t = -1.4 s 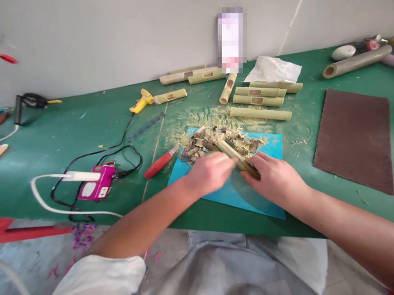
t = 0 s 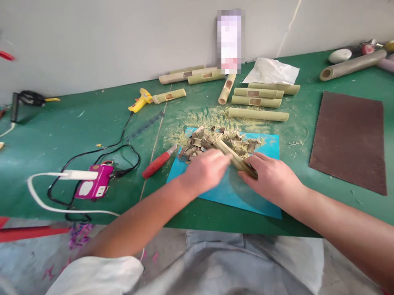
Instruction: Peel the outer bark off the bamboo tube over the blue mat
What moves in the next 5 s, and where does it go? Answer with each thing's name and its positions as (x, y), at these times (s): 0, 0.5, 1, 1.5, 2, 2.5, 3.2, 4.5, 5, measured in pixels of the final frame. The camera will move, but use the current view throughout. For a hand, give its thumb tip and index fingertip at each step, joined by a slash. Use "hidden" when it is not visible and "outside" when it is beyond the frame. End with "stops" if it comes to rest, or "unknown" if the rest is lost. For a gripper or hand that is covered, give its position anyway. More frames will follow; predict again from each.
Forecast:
small scraper blade: hidden hidden hidden hidden hidden (237, 167) hidden hidden (218, 147)
left hand: (229, 161)/(232, 158) (229, 161)/(232, 158) (228, 159)/(230, 157) (229, 161)/(232, 158) (229, 162)/(232, 159) (230, 164)/(232, 162) (229, 162)/(232, 159) (228, 158)/(230, 156) (219, 148)/(223, 146)

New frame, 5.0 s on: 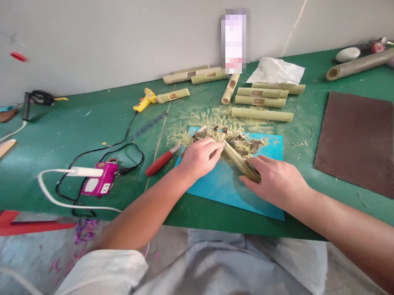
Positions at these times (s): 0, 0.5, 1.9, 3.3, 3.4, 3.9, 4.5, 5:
small scraper blade: (220, 147) (221, 147) (223, 145) hidden hidden hidden hidden (241, 168)
left hand: (222, 148)/(225, 146) (222, 149)/(226, 145) (228, 156)/(230, 154) (233, 164)/(236, 161) (230, 160)/(233, 157) (232, 161)/(234, 159) stops
right hand: (245, 176)/(253, 172) (244, 173)/(244, 152) (248, 172)/(245, 168) stops

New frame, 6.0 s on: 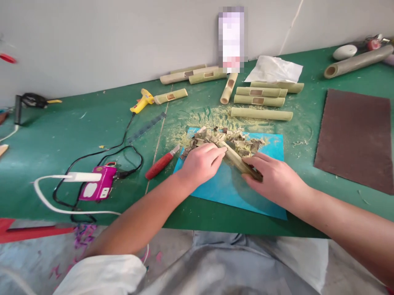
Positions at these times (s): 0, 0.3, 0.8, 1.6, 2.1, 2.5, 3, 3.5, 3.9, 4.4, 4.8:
small scraper blade: hidden hidden hidden hidden (237, 158) (240, 162) (244, 168) (239, 162) hidden hidden hidden
right hand: (248, 174)/(245, 169) (248, 174)/(244, 169) (248, 174)/(245, 170) (249, 174)/(246, 170) (249, 174)/(245, 169) (249, 174)/(244, 167) (249, 174)/(245, 168) (249, 175)/(245, 166) (250, 177)/(249, 168) (249, 170)/(246, 164) (249, 171)/(241, 161)

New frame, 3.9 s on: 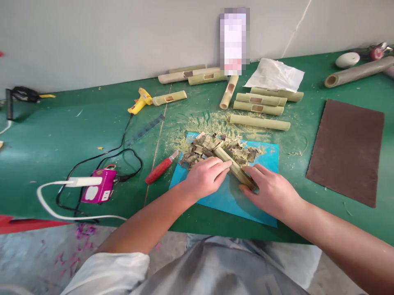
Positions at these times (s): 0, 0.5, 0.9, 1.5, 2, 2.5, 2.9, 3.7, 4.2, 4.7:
left hand: (227, 169)/(232, 164) (227, 170)/(232, 163) (228, 173)/(231, 166) (220, 162)/(225, 160) (218, 161)/(222, 155) (221, 162)/(224, 156) (233, 177)/(237, 170) (242, 190)/(247, 183) (236, 186)/(242, 178) (232, 182)/(239, 174)
right hand: (245, 185)/(244, 175) (244, 179)/(242, 172) (244, 179)/(237, 169) (243, 181)/(237, 166) (241, 188)/(243, 166) (247, 192)/(252, 185) stops

